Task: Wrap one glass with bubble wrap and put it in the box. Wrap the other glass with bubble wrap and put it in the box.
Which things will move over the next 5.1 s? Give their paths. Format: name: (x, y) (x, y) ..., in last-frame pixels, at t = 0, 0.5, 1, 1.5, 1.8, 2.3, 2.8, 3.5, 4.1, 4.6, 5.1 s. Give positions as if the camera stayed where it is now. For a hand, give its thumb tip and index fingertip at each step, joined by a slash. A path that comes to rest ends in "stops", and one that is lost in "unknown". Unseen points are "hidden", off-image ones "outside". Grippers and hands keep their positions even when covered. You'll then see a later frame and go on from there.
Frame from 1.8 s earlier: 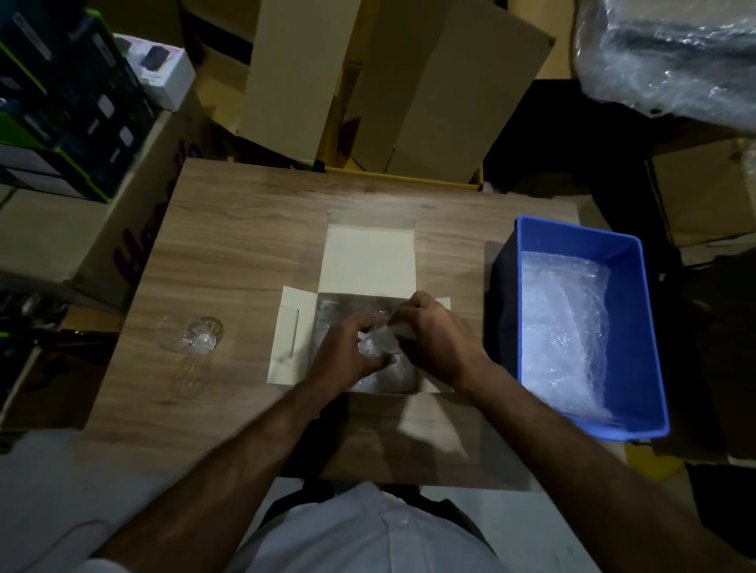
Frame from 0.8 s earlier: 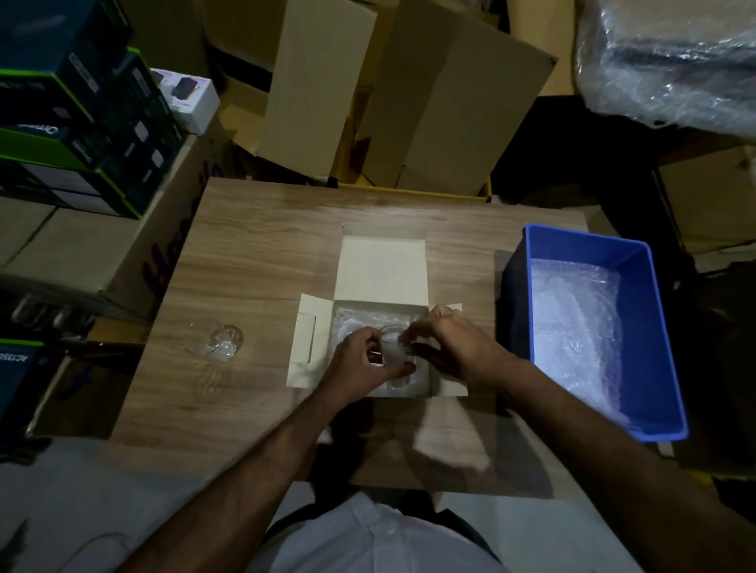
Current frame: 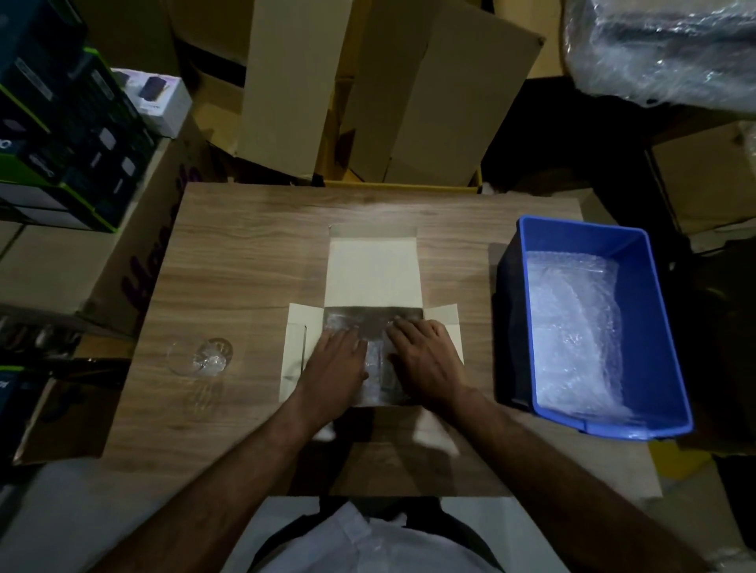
bubble wrap piece: (574, 331) (574, 331) (574, 331) (574, 331) (578, 324) (608, 328) (677, 341) (481, 315) (361, 379) (356, 381) (340, 382)
left hand: (360, 379)/(358, 347) (446, 337)/(446, 301) (551, 350)/(537, 313) (538, 346)/(549, 301) (537, 347)/(552, 300) (550, 344)/(557, 293) (608, 308)/(636, 295) (406, 262)/(416, 262) (312, 340)/(329, 343) (308, 345)/(327, 350) (288, 332)/(271, 265)
right hand: (394, 361)/(395, 331) (502, 339)/(512, 303) (571, 403)/(569, 348) (560, 371)/(553, 350) (568, 354)/(555, 354) (600, 353)/(594, 341) (645, 377)/(667, 334) (511, 315)/(512, 312) (465, 300)/(395, 331) (373, 376)/(424, 295) (394, 340)/(373, 302)

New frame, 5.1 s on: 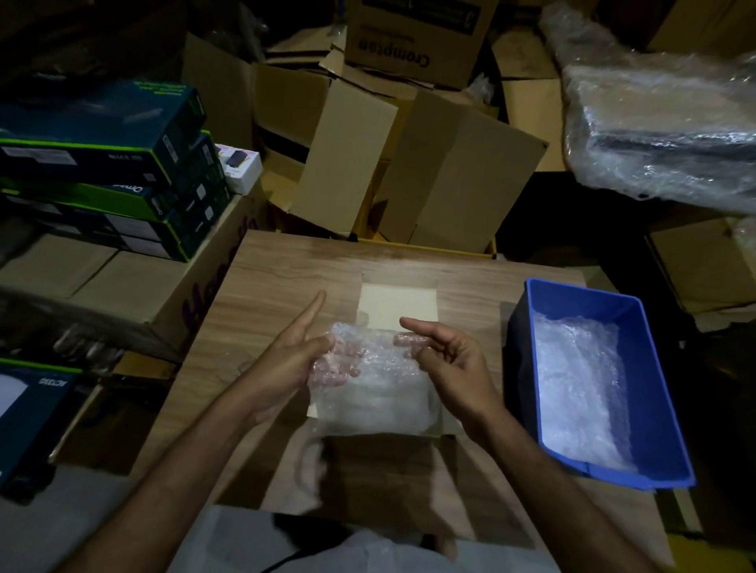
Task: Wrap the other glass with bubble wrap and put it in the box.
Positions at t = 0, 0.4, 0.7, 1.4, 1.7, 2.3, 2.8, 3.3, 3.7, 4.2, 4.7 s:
bubble wrap piece: (373, 380) (369, 384) (359, 376) (379, 365) (383, 356) (386, 366) (387, 373) (401, 382) (395, 386) (394, 382) (362, 371)
left hand: (335, 339)/(328, 288) (351, 345)/(332, 307) (308, 326)/(325, 296) (360, 325)/(366, 316) (355, 317)/(366, 324) (361, 370)/(365, 353) (355, 351)/(355, 352) (370, 364)/(362, 328) (379, 410)/(377, 356) (366, 374)/(374, 381) (344, 378)/(348, 351)
right hand: (418, 355)/(404, 322) (389, 336)/(377, 317) (394, 350)/(391, 317) (414, 325)/(424, 344) (412, 319)/(418, 304) (401, 378)/(399, 357) (409, 372)/(411, 344) (408, 377)/(407, 351) (408, 404)/(410, 356) (407, 370)/(404, 364) (381, 378)/(374, 364)

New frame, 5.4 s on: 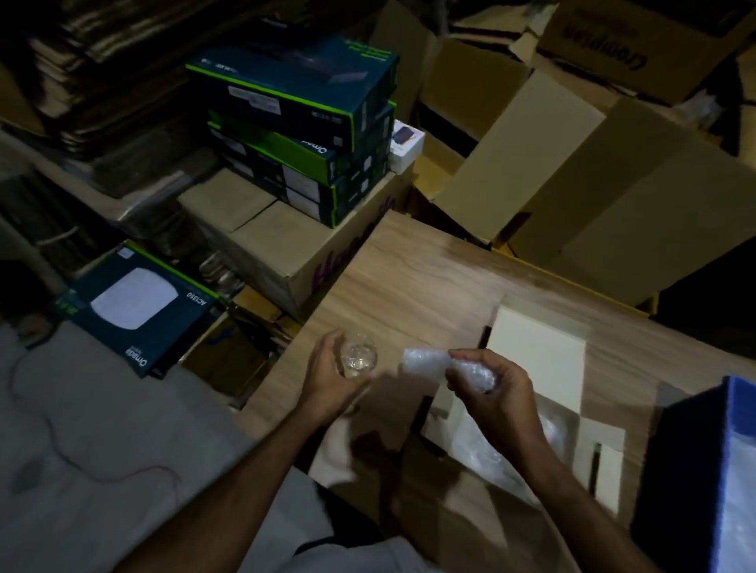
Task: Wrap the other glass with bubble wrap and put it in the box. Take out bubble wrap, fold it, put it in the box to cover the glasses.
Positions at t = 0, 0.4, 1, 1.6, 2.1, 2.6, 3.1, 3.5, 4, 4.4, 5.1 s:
clear drinking glass: (356, 356) (376, 359) (481, 393) (535, 428) (517, 432) (498, 427) (495, 430) (494, 429) (498, 431) (525, 447) (525, 447)
bubble wrap piece: (442, 366) (416, 357) (499, 391) (540, 424) (521, 429) hidden hidden hidden hidden hidden hidden
left hand: (378, 380)/(347, 335) (391, 381)/(382, 333) (508, 426)/(484, 377) (554, 468)/(536, 420) (520, 456)/(524, 414) (491, 443)/(506, 413) (498, 450)/(505, 416) (500, 444)/(501, 414) (503, 446)/(501, 421) (545, 451)/(538, 403) outside
right hand: (451, 371)/(451, 358) (433, 365)/(430, 343) (509, 392)/(514, 384) (553, 450)/(533, 429) (529, 432)/(547, 430) (502, 452)/(512, 450) (524, 451)/(539, 405) (530, 459)/(535, 419) (528, 464)/(537, 419) (570, 470)/(589, 425) outside

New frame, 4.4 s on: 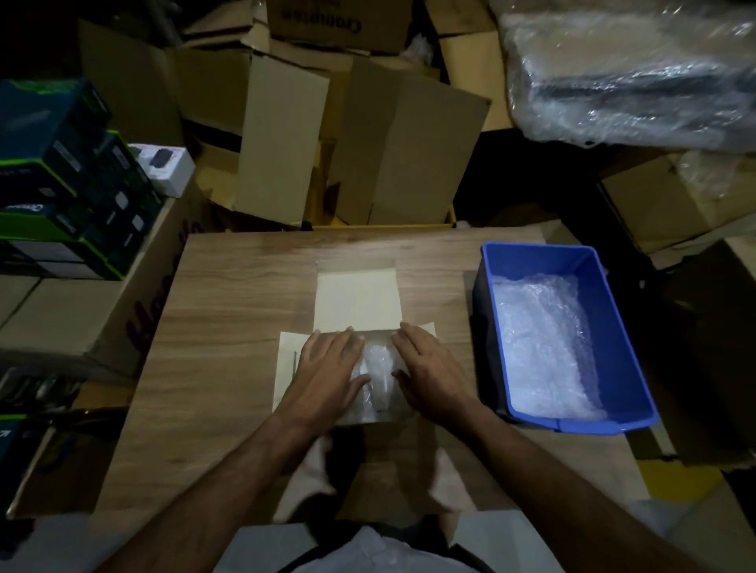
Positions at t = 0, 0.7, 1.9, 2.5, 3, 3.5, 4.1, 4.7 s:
bubble wrap sheet: (545, 345) (545, 345) (545, 345) (545, 345) (552, 338) (568, 340) (456, 301) (380, 372)
left hand: (368, 373)/(357, 339) (546, 353)/(528, 306) (523, 370)/(535, 311) (531, 353)/(516, 311) (535, 352)/(511, 302) (558, 328)/(520, 264) (433, 275)/(436, 269) (321, 299)/(343, 318)
right hand: (397, 376)/(396, 334) (541, 389)/(556, 334) (580, 347)/(570, 324) (529, 380)/(526, 346) (570, 354)/(547, 331) (602, 337)/(585, 307) (499, 320)/(478, 301) (468, 266)/(408, 296)

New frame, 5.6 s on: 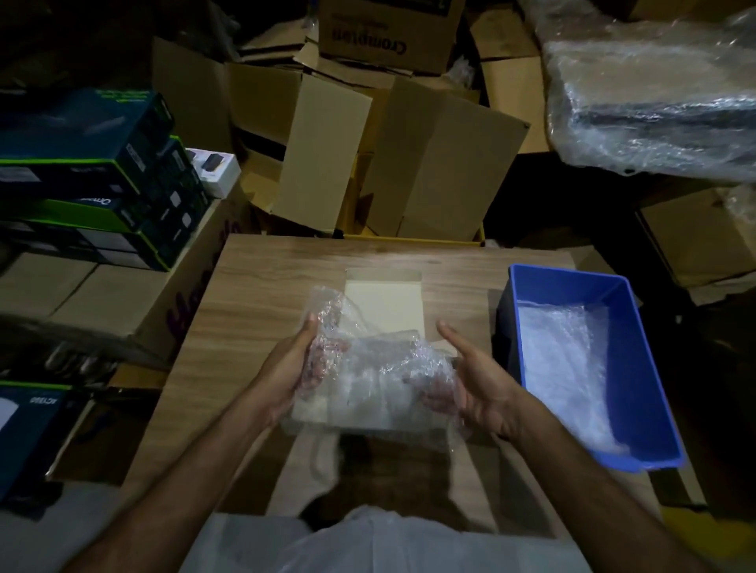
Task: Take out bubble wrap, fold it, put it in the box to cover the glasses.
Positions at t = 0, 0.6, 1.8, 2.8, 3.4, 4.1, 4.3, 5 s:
bubble wrap sheet: (370, 372) (359, 375) (394, 370) (382, 393) (385, 395) (379, 401) (372, 404) (367, 375)
left hand: (316, 317)/(340, 334) (304, 320)/(327, 331) (373, 374)/(380, 359) (367, 399)/(359, 334) (359, 358)/(366, 351) (356, 397)/(359, 363) (354, 389)/(361, 377) (366, 361)/(368, 348)
right hand: (434, 328)/(412, 354) (415, 353)/(408, 351) (417, 305)/(415, 309) (404, 392)/(406, 345) (411, 370)/(417, 359) (397, 397)/(408, 367) (394, 392)/(393, 380) (388, 405)/(392, 385)

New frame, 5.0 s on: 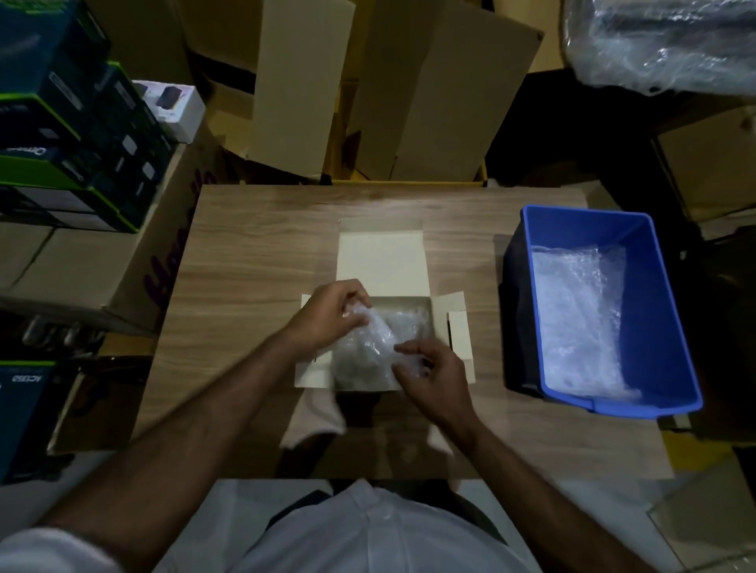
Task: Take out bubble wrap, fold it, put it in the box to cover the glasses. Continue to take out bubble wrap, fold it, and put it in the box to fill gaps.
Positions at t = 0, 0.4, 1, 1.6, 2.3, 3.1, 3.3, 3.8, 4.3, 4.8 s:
bubble wrap sheet: (373, 341) (383, 337) (368, 333) (361, 330) (358, 342) (358, 344) (376, 347) stops
left hand: (368, 322)/(370, 308) (381, 315)/(381, 309) (360, 307)/(369, 302) (347, 358)/(349, 314) (360, 367)/(354, 314) (351, 367)/(351, 320) (366, 362)/(366, 319) (536, 338)/(530, 304) (553, 323)/(556, 278) (589, 338)/(598, 269)
right hand: (396, 367)/(399, 347) (387, 370)/(387, 350) (371, 365)/(373, 345) (349, 371)/(344, 359) (369, 363)/(362, 342) (379, 363)/(369, 330) (405, 357)/(401, 317) (569, 349)/(580, 315) (584, 333)/(568, 313) (653, 318)/(641, 282)

